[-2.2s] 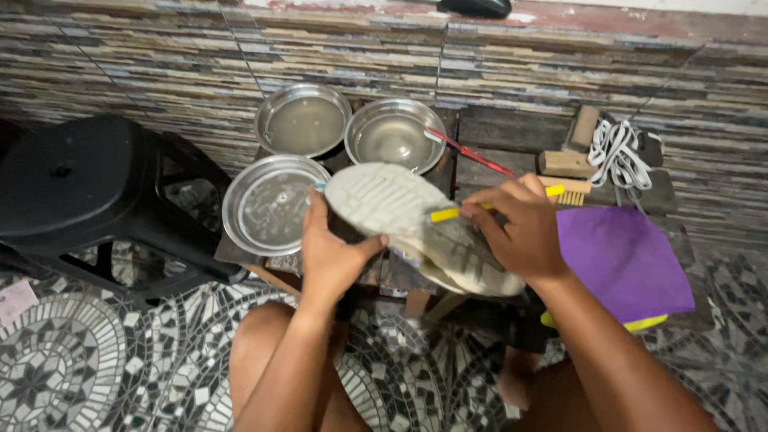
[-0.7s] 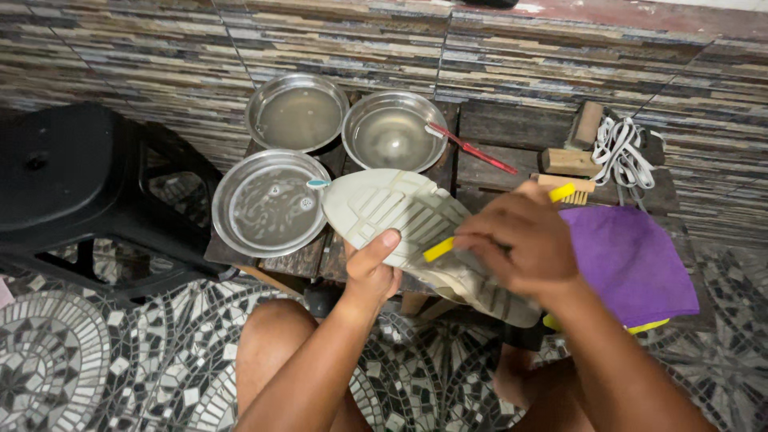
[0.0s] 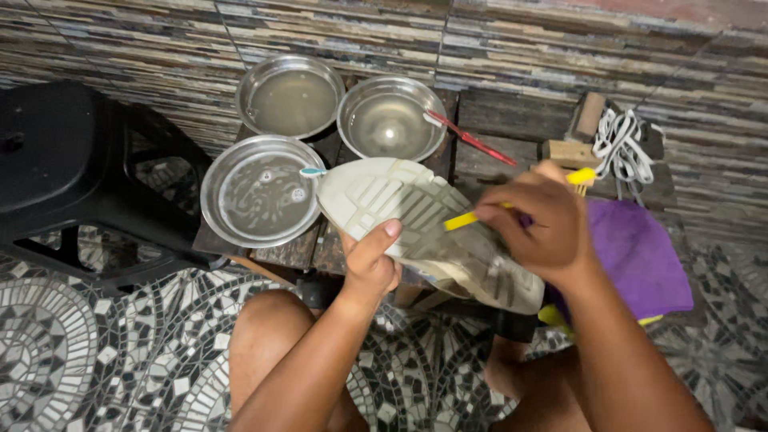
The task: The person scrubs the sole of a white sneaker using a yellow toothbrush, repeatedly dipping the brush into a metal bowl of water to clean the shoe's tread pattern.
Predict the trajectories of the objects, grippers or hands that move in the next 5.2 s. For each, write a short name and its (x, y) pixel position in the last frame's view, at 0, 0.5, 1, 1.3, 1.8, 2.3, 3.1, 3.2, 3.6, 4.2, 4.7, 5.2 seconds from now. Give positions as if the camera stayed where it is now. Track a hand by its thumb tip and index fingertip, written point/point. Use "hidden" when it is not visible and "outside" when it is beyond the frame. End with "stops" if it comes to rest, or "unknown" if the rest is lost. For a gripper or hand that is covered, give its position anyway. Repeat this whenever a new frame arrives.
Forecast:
yellow toothbrush: (516, 202) (505, 218) (515, 215) (509, 219) (519, 207) (497, 222) (485, 231) (516, 213) (533, 204) (525, 208) (536, 195) (513, 200)
left hand: (393, 230)/(364, 178) (402, 233)/(367, 174) (405, 231)/(373, 177) (408, 224)/(369, 176) (400, 226)/(371, 176) (396, 224)/(367, 176) (393, 231)/(364, 185) (395, 232)/(365, 184) (388, 234)/(356, 186) (391, 236)/(351, 194) (392, 237)/(352, 190) (392, 234)/(354, 187)
right hand: (475, 206)/(477, 203) (456, 230)/(457, 228) (467, 228)/(467, 224) (462, 233)/(465, 231) (477, 211)/(470, 212) (456, 238)/(456, 237) (441, 247)/(441, 247) (476, 225)/(475, 227) (493, 217)/(493, 213) (483, 217)/(480, 218) (492, 205)/(492, 198) (474, 212)/(477, 206)

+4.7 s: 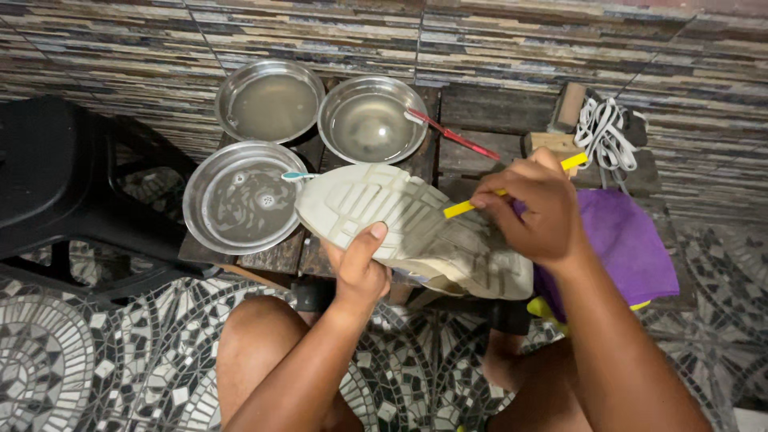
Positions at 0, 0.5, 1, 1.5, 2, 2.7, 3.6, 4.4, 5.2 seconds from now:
yellow toothbrush: (512, 187) (491, 193) (486, 189) (500, 178) (477, 195) (510, 181) (503, 189) (498, 202) (485, 206)
left hand: (376, 235)/(335, 191) (376, 233)/(336, 188) (373, 234)/(337, 190) (376, 227)/(335, 180) (378, 225)/(343, 178) (382, 224)/(346, 180) (380, 227)/(344, 180) (374, 229)/(337, 184) (376, 229)/(337, 186)
right hand: (470, 200)/(470, 193) (453, 207)/(456, 201) (446, 207)/(448, 199) (463, 190)/(468, 184) (438, 210)/(443, 206) (469, 189)/(475, 184) (465, 203)/(466, 195) (461, 214)/(464, 207) (442, 215)/(442, 211)

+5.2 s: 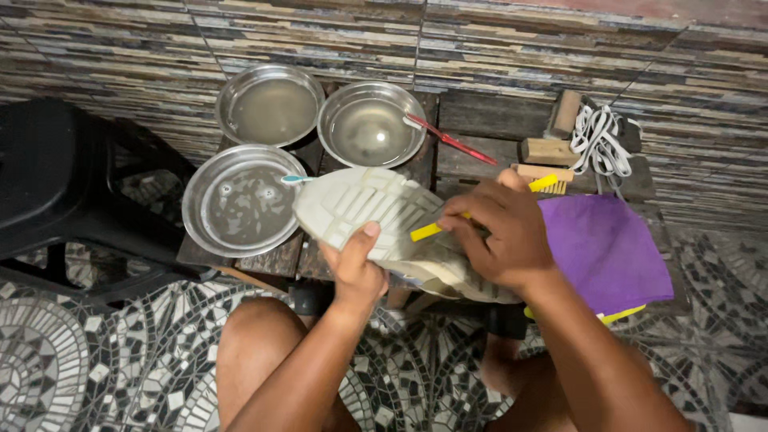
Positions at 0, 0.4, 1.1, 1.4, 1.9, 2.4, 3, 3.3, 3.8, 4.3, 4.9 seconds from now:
yellow toothbrush: (482, 209) (498, 200) (504, 200) (483, 219) (472, 226) (489, 211) (480, 221) (477, 224) (526, 202) (486, 222) (520, 203)
right hand: (440, 217)/(440, 213) (465, 208)/(462, 206) (463, 208)/(466, 204) (442, 231)/(444, 227) (427, 242)/(432, 240) (448, 229)/(449, 222) (443, 240)/(444, 237) (437, 247)/(442, 243) (493, 204)/(490, 207) (450, 239)/(441, 239) (471, 220)/(467, 218)

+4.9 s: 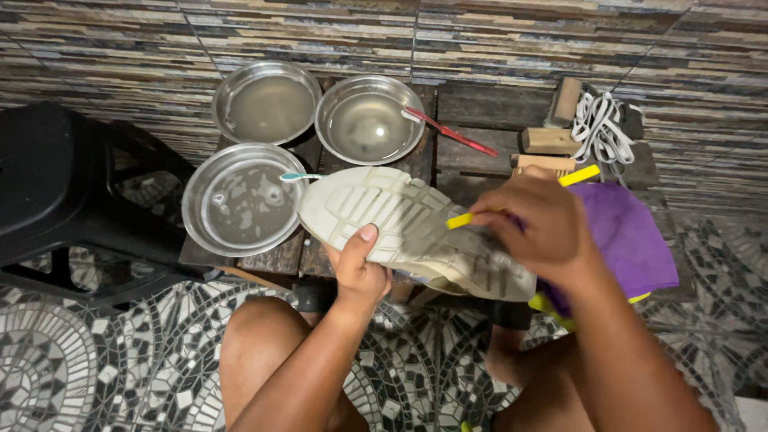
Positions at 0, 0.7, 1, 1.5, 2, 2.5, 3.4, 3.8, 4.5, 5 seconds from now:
yellow toothbrush: (521, 198) (548, 189) (516, 190) (516, 184) (502, 183) (496, 190) (502, 185) (521, 171) (500, 188) (495, 212)
right hand: (472, 217)/(468, 215) (497, 202)/(499, 196) (479, 200)/(474, 194) (474, 202)/(477, 195) (466, 201)/(466, 196) (457, 209)/(456, 203) (466, 202)/(468, 194) (483, 184)/(481, 182) (460, 205)/(464, 200) (449, 233)/(446, 234)

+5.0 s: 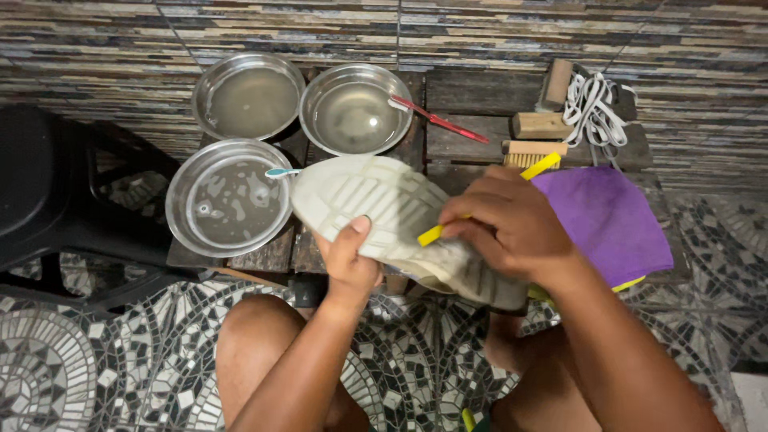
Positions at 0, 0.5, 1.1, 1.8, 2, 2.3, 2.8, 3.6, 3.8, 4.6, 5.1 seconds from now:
yellow toothbrush: (488, 199) (500, 193) (498, 193) (480, 195) (488, 192) (484, 193) (502, 178) (470, 191) (503, 170) (485, 179) (523, 154)
right hand: (441, 222)/(439, 223) (453, 214)/(452, 206) (448, 210)/(445, 205) (440, 212)/(433, 209) (439, 212)/(439, 204) (443, 207)/(435, 205) (460, 198)/(458, 190) (431, 209)/(428, 204) (464, 193)/(462, 184) (453, 209)/(453, 199) (493, 167)/(492, 165)

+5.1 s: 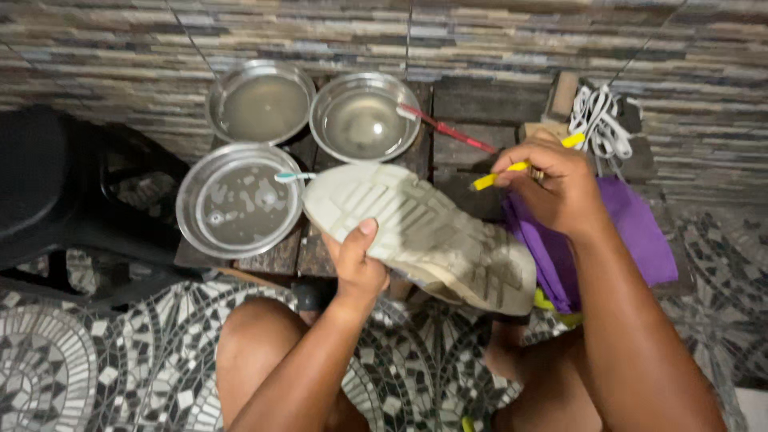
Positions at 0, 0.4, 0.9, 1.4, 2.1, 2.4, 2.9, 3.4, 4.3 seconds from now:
yellow toothbrush: (527, 163) (519, 168) (461, 223) (475, 216) (479, 210) (476, 208) (496, 206) (481, 222) (500, 206)
left hand: (365, 234)/(338, 195) (361, 229)/(336, 191) (362, 232)/(334, 189) (375, 225)/(352, 188) (378, 227)/(353, 194) (382, 224)/(358, 188) (380, 233)/(359, 199) stops
right hand: (496, 175)/(496, 173) (486, 181)/(490, 175) (421, 253)/(421, 245) (434, 245)/(433, 239) (435, 239)/(434, 233) (431, 245)/(432, 238) (455, 241)/(449, 241) (445, 259)/(444, 253) (462, 232)/(455, 224)

